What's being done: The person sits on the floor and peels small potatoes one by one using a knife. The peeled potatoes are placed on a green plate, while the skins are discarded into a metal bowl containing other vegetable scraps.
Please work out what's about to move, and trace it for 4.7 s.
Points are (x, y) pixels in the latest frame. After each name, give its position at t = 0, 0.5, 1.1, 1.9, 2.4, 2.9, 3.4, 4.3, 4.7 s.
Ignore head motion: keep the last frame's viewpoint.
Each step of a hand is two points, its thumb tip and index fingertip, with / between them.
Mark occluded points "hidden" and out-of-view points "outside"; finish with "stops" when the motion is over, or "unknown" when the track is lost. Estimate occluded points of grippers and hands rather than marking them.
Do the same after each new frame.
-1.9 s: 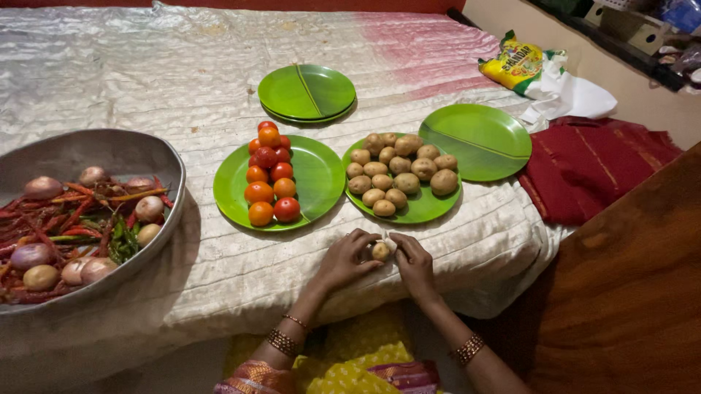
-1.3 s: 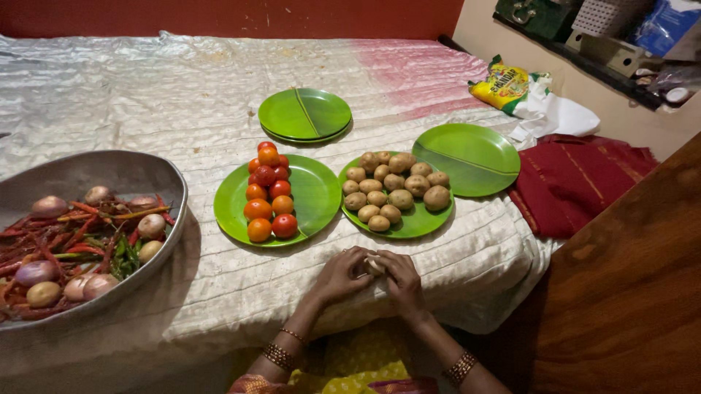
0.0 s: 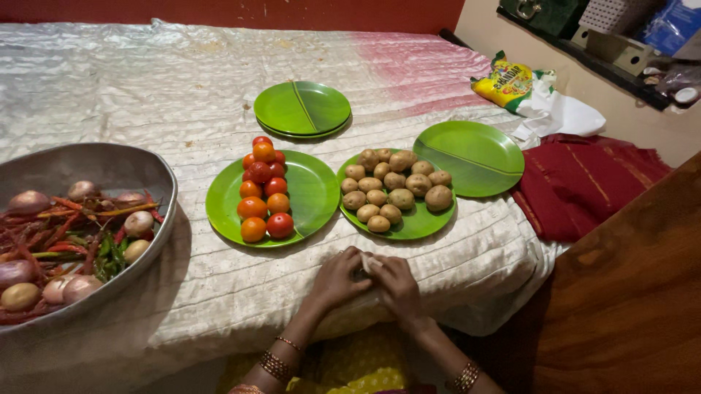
small folded white tissue: (369, 262) (379, 257) (374, 259) (384, 257) (359, 270) (381, 255) (373, 261) (366, 263) (380, 257)
right hand: (382, 283)/(370, 261) (389, 267)/(384, 254) (385, 273)/(377, 255) (388, 265)/(384, 252) (368, 282)/(357, 266) (392, 265)/(385, 252) (380, 274)/(376, 258) (380, 275)/(368, 260) (388, 267)/(384, 255)

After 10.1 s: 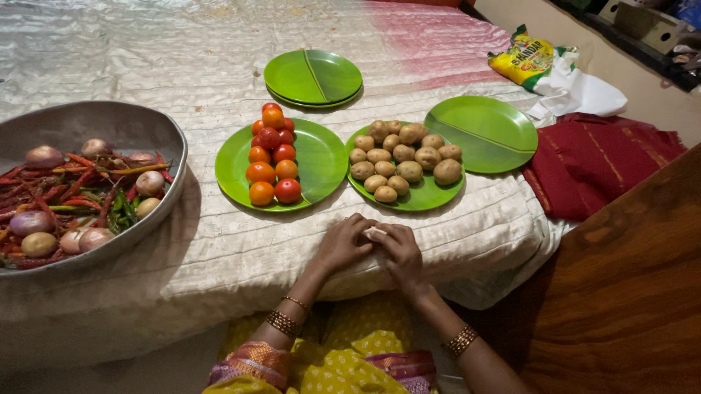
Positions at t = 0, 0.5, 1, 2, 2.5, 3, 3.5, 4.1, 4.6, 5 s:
small round potato: (370, 234) (378, 236) (375, 233) (377, 233) (374, 230) (377, 231) (374, 232) (358, 156) (377, 142) (376, 141)
small folded white tissue: (372, 232) (386, 229) (367, 236) (386, 225) (370, 232) (387, 226) (381, 228) stops
left hand: (371, 246)/(375, 225) (378, 249)/(376, 227) (371, 248)/(375, 224) (376, 244)/(377, 220) (372, 242)/(377, 219) (378, 245)/(373, 222) (377, 245)/(370, 223) (372, 173)/(359, 154) (380, 152)/(369, 135) (410, 173)/(390, 128)
right hand: (379, 246)/(373, 231) (393, 239)/(388, 224) (380, 248)/(371, 235) (392, 236)/(388, 220) (373, 251)/(366, 235) (390, 235)/(384, 215) (385, 243)/(382, 223) (389, 241)/(383, 227) (393, 249)/(382, 228) (393, 248)/(382, 230)

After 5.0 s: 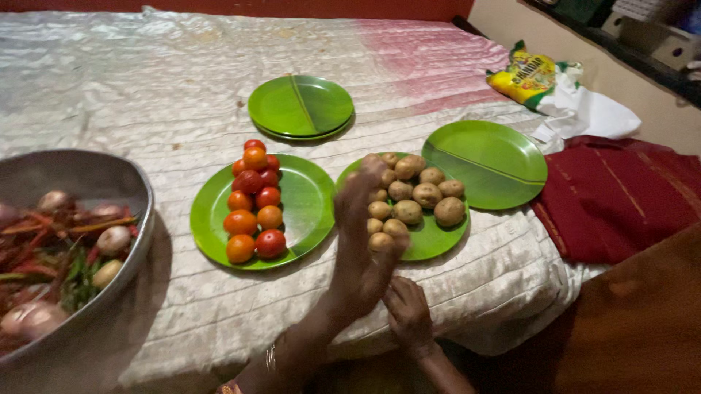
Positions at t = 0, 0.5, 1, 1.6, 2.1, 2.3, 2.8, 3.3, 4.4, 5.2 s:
small pale oval potato: (106, 274) (106, 274) (106, 274) (106, 274) (106, 274) (106, 274) (106, 274) (121, 249) (364, 277) (367, 279)
small folded white tissue: (375, 284) (373, 284) (373, 281) (378, 284) (382, 275) (384, 272) (388, 271) (379, 273) (393, 262) (389, 265)
left hand: (405, 243)/(379, 188) outside/(480, 344) outside/(484, 391) (180, 234)/(154, 210) (61, 291)/(22, 279) (55, 304)/(33, 274) (71, 279)/(71, 251) (138, 234)/(126, 225) (375, 287)/(364, 270) (373, 288)/(371, 264)
right hand: (393, 301)/(380, 282) (384, 295)/(377, 279) (382, 293)/(376, 278) (390, 295)/(377, 276) (391, 283)/(379, 267) (393, 278)/(384, 265) (395, 278)/(389, 266) (397, 288)/(379, 272) (400, 273)/(397, 263) (398, 275)/(397, 251)

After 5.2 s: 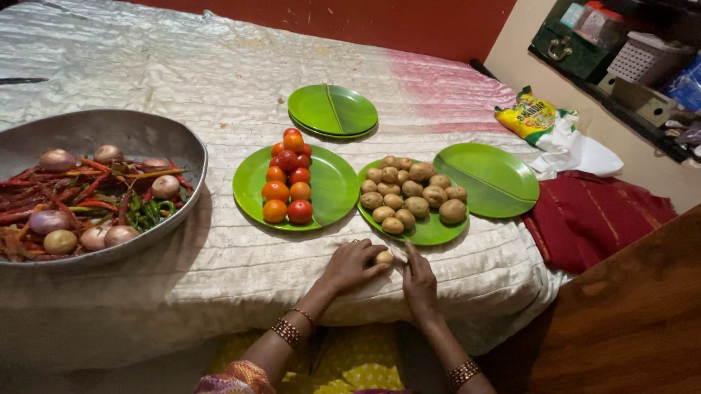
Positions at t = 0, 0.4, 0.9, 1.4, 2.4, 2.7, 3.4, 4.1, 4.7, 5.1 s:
small folded white tissue: (400, 254) (381, 256) (391, 257) (390, 260) (379, 253) (380, 256) (376, 260) (367, 266) (394, 255) (367, 265)
left hand: (387, 268)/(386, 249) (383, 270)/(375, 262) (386, 282)/(380, 261) (386, 284)/(377, 262) (380, 277)/(380, 256) (382, 275)/(376, 259) (381, 273)/(384, 253) (378, 268)/(387, 248) (387, 273)/(384, 250) (377, 268)/(385, 249)
right hand: (407, 264)/(408, 242) (392, 276)/(382, 257) (396, 268)/(393, 252) (392, 271)/(390, 255) (390, 274)/(381, 257) (387, 268)/(383, 256) (391, 273)/(380, 258) (381, 273)/(373, 264) (397, 263)/(396, 247) (379, 273)/(368, 260)

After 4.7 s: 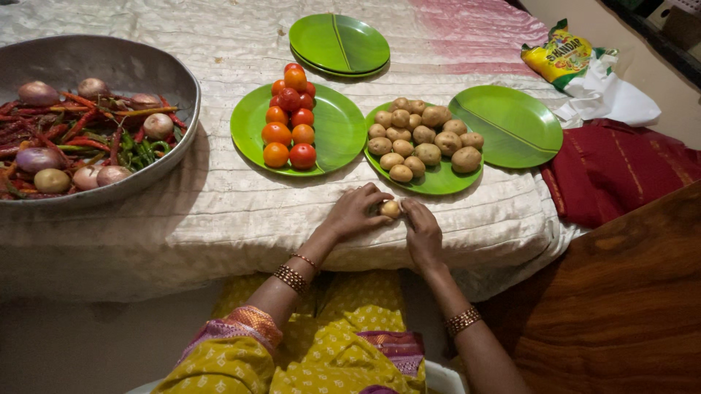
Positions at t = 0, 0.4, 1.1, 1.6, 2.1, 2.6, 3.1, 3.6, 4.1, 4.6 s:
small folded white tissue: (400, 205) (371, 214) (374, 216) (403, 203) (372, 216) (401, 211) (394, 210) (385, 212) (402, 211) (413, 209)
right hand: (402, 212)/(402, 196) (383, 223)/(372, 208) (375, 218)/(372, 207) (405, 214)/(404, 196) (384, 221)/(374, 208) (394, 215)/(400, 197) (392, 216)/(392, 198) (389, 224)/(388, 199) (408, 213)/(402, 196) (422, 207)/(419, 193)

